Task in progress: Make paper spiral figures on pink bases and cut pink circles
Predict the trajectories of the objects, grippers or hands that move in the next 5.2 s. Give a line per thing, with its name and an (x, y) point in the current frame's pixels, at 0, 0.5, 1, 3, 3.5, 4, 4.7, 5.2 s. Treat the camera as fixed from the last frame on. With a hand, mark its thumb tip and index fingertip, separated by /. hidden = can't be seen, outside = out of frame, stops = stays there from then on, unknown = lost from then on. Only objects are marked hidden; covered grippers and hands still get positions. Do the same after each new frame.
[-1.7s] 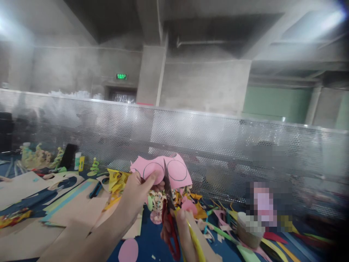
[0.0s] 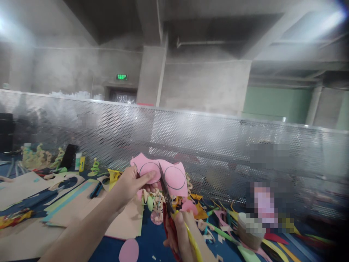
pink paper with drawn circles: (159, 173) (157, 175) (157, 178) (159, 184) (154, 187) (151, 191) (152, 188) (152, 188)
scissors with red and yellow handles: (170, 210) (169, 210) (169, 210) hidden hidden (165, 215) (169, 213) (168, 212)
left hand: (159, 173)/(158, 183) (155, 175)/(153, 184) (152, 175)/(150, 180) (155, 176)/(153, 186) (151, 175)/(149, 187) (150, 175)/(143, 187) (152, 173)/(149, 181) (151, 172)/(152, 177)

